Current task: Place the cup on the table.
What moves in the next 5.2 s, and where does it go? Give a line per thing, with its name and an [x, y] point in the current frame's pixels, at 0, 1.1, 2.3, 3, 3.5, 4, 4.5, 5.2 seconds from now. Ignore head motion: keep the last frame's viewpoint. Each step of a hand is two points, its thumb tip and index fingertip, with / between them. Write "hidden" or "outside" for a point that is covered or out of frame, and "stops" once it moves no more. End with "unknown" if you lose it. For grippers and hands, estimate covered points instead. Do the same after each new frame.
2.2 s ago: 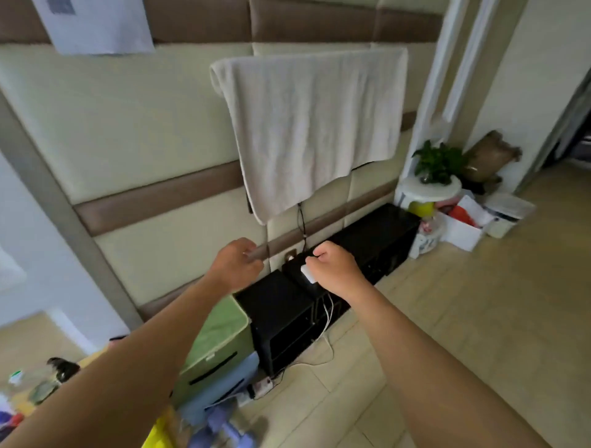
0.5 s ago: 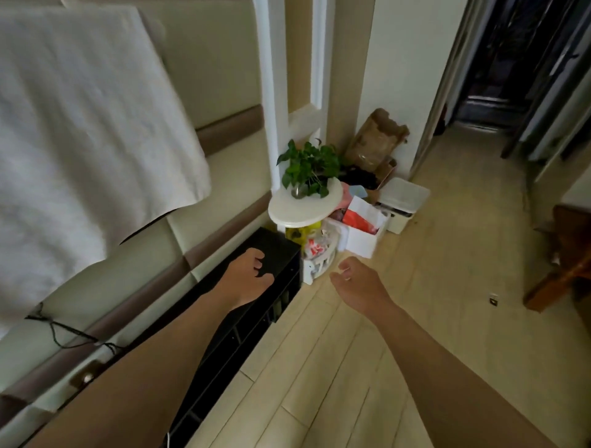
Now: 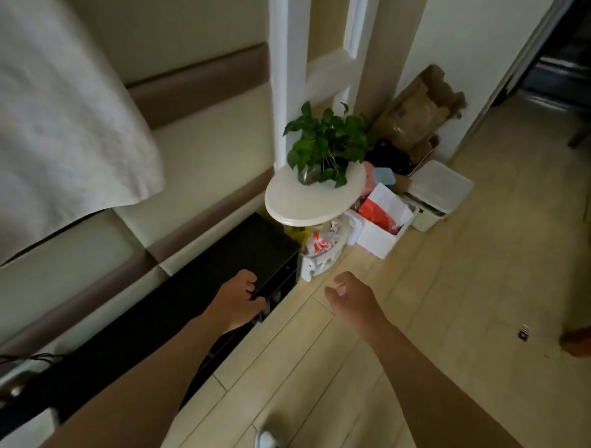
green-lidded cup: hidden hidden [281, 307] [285, 312] [281, 303] [260, 290] outside hidden
black-lidded cup: hidden [278, 293] [284, 295] [292, 299] [307, 288] [295, 268] [118, 402] hidden
left hand: [263, 301]/[255, 281] [274, 313]/[272, 296] [277, 310]/[273, 294] [285, 315]/[278, 298] [285, 307]/[271, 291] [265, 304]/[230, 272] outside unknown
right hand: [325, 287]/[330, 281] [278, 299]/[281, 279] [281, 298]/[282, 281] [289, 301]/[291, 285] [307, 293]/[309, 272] [291, 275]/[289, 239] [105, 435]/[102, 360] unknown

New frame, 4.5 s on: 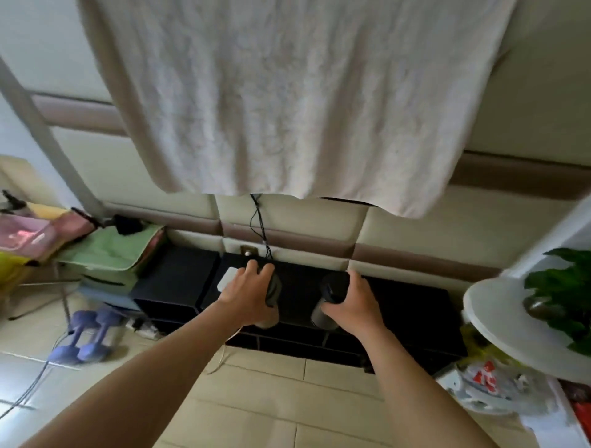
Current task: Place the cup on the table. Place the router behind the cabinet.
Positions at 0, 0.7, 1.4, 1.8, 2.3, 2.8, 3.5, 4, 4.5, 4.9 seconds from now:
green-lidded cup: [272, 298] outside outside outside outside outside outside outside outside hidden
black-lidded cup: [330, 298] [108, 234] outside outside outside outside outside outside outside hidden
left hand: [278, 312]/[271, 266] [20, 279]/[1, 239] outside outside outside outside outside outside outside outside
right hand: [320, 304]/[340, 274] [95, 240]/[114, 213] outside outside outside outside outside outside outside outside

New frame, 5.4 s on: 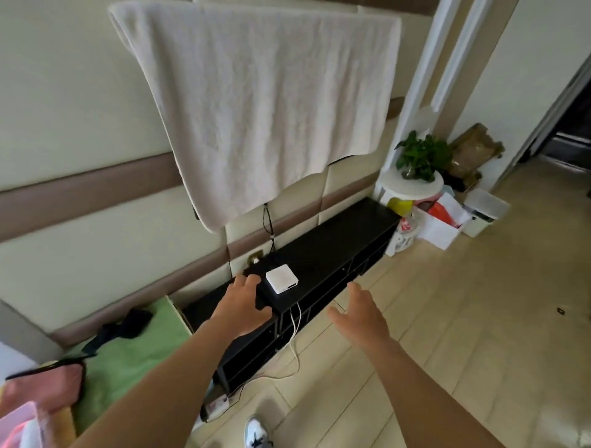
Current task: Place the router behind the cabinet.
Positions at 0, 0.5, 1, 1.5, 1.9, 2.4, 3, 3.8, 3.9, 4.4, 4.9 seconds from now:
white square router: [282, 278] [282, 278] [282, 278] [281, 276] [264, 269] [243, 267] [238, 264] [234, 273] [235, 273] [235, 270] [233, 276]
left hand: [272, 308]/[260, 278] [259, 267]/[248, 256] [277, 275]/[265, 276] [275, 282]/[277, 285] [253, 275]/[254, 272] [234, 272]/[231, 273] [234, 270]/[229, 267] [231, 278]/[227, 276] [233, 278]/[226, 275] [234, 275]/[227, 268] [225, 281]/[225, 281]
right hand: [329, 305]/[348, 282] [302, 262]/[312, 252] [294, 265]/[297, 262] [289, 274]/[288, 276] [272, 268]/[271, 268] [242, 266]/[244, 266] [234, 265]/[235, 267] [275, 274]/[273, 276] stops

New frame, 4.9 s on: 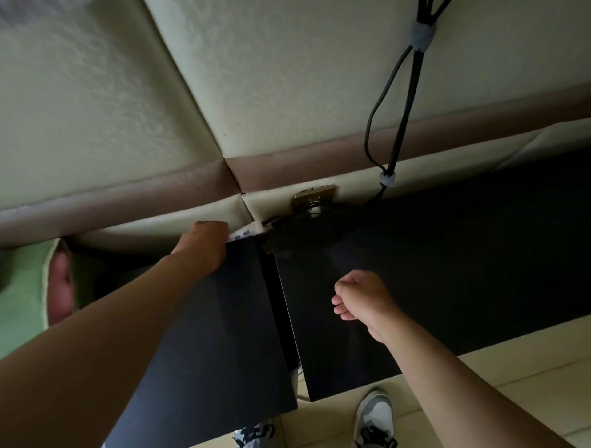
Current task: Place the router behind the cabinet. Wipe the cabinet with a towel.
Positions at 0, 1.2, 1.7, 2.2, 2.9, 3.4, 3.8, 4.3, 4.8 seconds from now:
left hand: [216, 243]/[221, 238] [79, 408]/[46, 316] unknown
right hand: [345, 289]/[336, 291] [422, 332]/[431, 248] unknown

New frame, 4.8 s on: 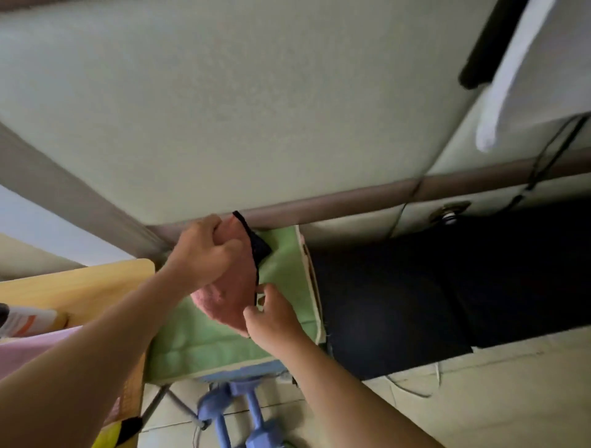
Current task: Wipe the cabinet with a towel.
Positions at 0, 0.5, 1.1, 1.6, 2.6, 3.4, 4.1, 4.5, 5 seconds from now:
pink towel with black trim: [229, 275] [402, 329] [395, 295] [380, 245] [405, 345] [358, 299] [347, 267] [390, 327] [426, 345]
left hand: [238, 243]/[228, 243] [376, 297]/[379, 297] [405, 325]/[391, 297] [381, 251]/[373, 230] [408, 351]/[390, 321] [376, 313]/[343, 276] [359, 274]/[334, 249] [425, 357]/[372, 302] [437, 354]/[412, 320]
right hand: [249, 304]/[252, 292] [437, 342]/[430, 333] [405, 320]/[397, 297] [386, 249]/[378, 229] [412, 351]/[398, 319] [360, 295]/[352, 272] [351, 264]/[342, 245] [390, 323]/[379, 298] [437, 349]/[420, 317]

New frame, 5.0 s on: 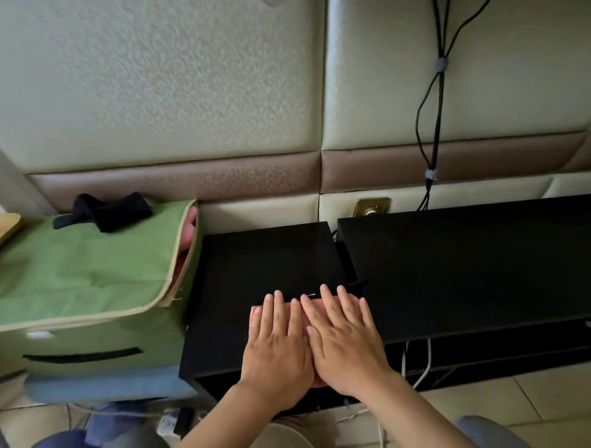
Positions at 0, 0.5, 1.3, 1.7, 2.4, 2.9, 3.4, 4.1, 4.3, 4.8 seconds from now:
pink towel with black trim: [307, 328] [294, 266] [286, 272] [287, 292] [286, 290] [284, 291] [285, 315] [284, 403] [297, 402] [297, 374]
left hand: [322, 343]/[295, 295] [306, 273]/[285, 239] [293, 277]/[275, 247] [294, 296]/[276, 263] [288, 291]/[277, 262] [301, 308]/[273, 269] [289, 354]/[283, 290] [286, 423]/[290, 405] [283, 404]/[282, 382] [291, 404]/[292, 362]
right hand: [311, 325]/[304, 292] [296, 257]/[292, 237] [289, 265]/[285, 244] [289, 283]/[286, 259] [289, 283]/[287, 259] [287, 285]/[282, 262] [286, 311]/[279, 282] [310, 411]/[305, 400] [307, 391]/[302, 377] [319, 400]/[302, 354]

